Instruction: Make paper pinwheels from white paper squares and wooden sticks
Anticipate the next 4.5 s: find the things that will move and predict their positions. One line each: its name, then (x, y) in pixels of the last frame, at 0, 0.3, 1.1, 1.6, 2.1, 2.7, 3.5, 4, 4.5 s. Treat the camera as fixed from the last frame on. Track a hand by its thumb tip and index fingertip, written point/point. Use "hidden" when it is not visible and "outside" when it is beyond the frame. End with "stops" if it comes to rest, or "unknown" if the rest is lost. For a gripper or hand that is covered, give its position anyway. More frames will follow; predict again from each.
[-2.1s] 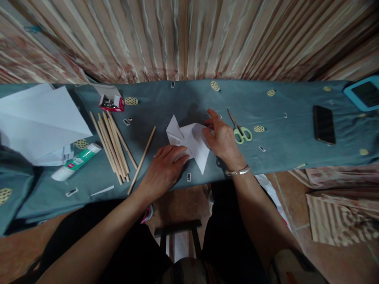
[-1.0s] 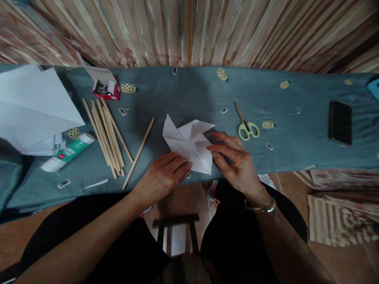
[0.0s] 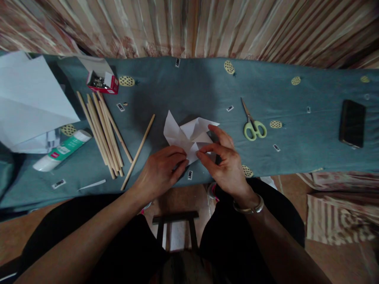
left hand: (187, 162)/(187, 163) (188, 166)/(192, 153) (187, 166)/(190, 161) (188, 167)/(190, 162) (188, 166)/(193, 159) stops
right hand: (199, 153)/(198, 155) (199, 152)/(196, 154) (199, 151)/(196, 152) (197, 150)/(195, 153) (196, 150)/(194, 152) (195, 151)/(194, 152) (202, 151)/(191, 143) (199, 152)/(187, 145) (196, 152)/(185, 144)

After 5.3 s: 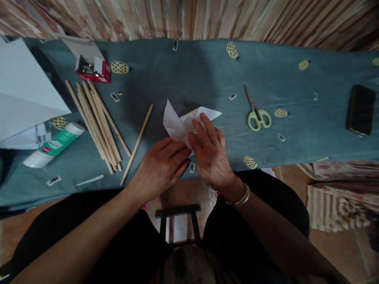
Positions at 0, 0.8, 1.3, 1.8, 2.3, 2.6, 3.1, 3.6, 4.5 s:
white paper pinwheel: (188, 133) (189, 134) (190, 134) (188, 134) (191, 135) (191, 136) (194, 131) (203, 122) (186, 138)
left hand: (188, 159)/(191, 154) (188, 160)/(189, 154) (188, 160)/(189, 154) (188, 159)/(189, 155) (188, 160)/(189, 154) (186, 160)/(189, 153) (184, 154)/(167, 106) (178, 132)/(189, 124) (189, 148)/(182, 134)
right hand: (195, 147)/(179, 136) (211, 142)/(194, 131) (204, 146)/(192, 135) (199, 145)/(186, 136) (207, 130)/(208, 116) (202, 130)/(209, 113) (209, 125)/(214, 111) (230, 117)/(235, 98) (207, 135)/(216, 104)

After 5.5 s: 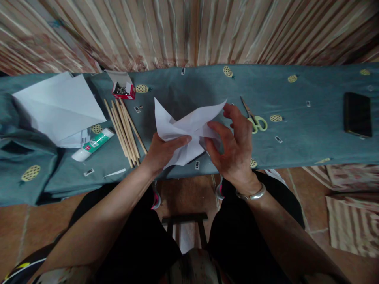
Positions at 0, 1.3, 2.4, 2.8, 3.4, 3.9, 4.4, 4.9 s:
white paper pinwheel: (189, 135) (191, 133) (189, 133) (135, 101) (37, 76) (45, 73) (69, 72) (136, 87)
left hand: (192, 137)/(188, 130) (193, 136)/(188, 127) (191, 136)/(186, 128) (135, 104)/(130, 98) (41, 81)/(27, 71) (48, 78)/(38, 70) (68, 78)/(63, 74) (139, 88)/(129, 84)
right hand: (209, 139)/(205, 124) (217, 134)/(219, 118) (223, 123)/(219, 120) (202, 129)/(204, 128) (151, 123)/(147, 122) (136, 109)/(138, 113) (155, 110)/(154, 113) (181, 138)/(175, 138)

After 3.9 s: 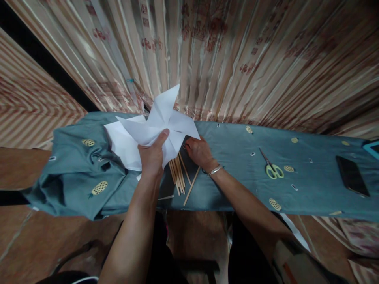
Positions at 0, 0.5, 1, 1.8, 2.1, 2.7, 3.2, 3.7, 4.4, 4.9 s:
white paper pinwheel: (166, 127) (177, 127) (207, 138) (221, 139) (220, 141) (219, 144) (221, 149) (222, 151) (224, 153) (226, 156)
left hand: (169, 130)/(161, 124) (179, 131)/(170, 127) (212, 140)/(202, 135) (226, 141)/(216, 137) (224, 143)/(214, 138) (222, 146)/(216, 143) (225, 151)/(218, 147) (226, 153)/(219, 149) (228, 155)/(221, 152) (230, 158)/(224, 155)
right hand: (186, 145)/(185, 147) (204, 149)/(201, 150) (222, 173)/(215, 172) (227, 174)/(221, 173) (231, 176)/(226, 176) (227, 177)/(225, 176) (230, 180)/(224, 180) (230, 182)/(224, 181) (231, 182)/(224, 180) (254, 168)/(254, 161)

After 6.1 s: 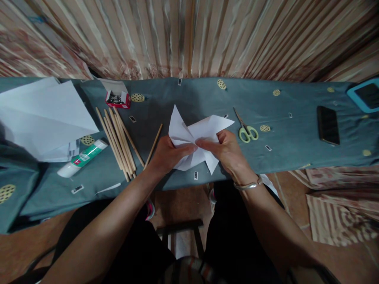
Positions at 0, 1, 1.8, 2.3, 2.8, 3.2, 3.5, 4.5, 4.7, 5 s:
white paper pinwheel: (195, 142) (193, 142) (158, 114) (167, 120) (173, 124) (188, 129) (189, 132) stops
small metal thumbtack: hidden hidden (190, 153) hidden hidden hidden (191, 138) stops
left hand: (198, 149)/(194, 144) (194, 148)/(192, 140) (162, 117)/(154, 108) (171, 123)/(166, 119) (176, 127)/(170, 121) (192, 135)/(185, 127) (193, 138)/(188, 131) (192, 139)/(185, 134) stops
right hand: (195, 142)/(198, 141) (193, 142)/(198, 134) (192, 150)/(189, 151) (191, 157)/(189, 160) (192, 156)/(188, 160) (201, 138)/(197, 139) (197, 139)/(195, 140) (196, 139)/(194, 141) unknown

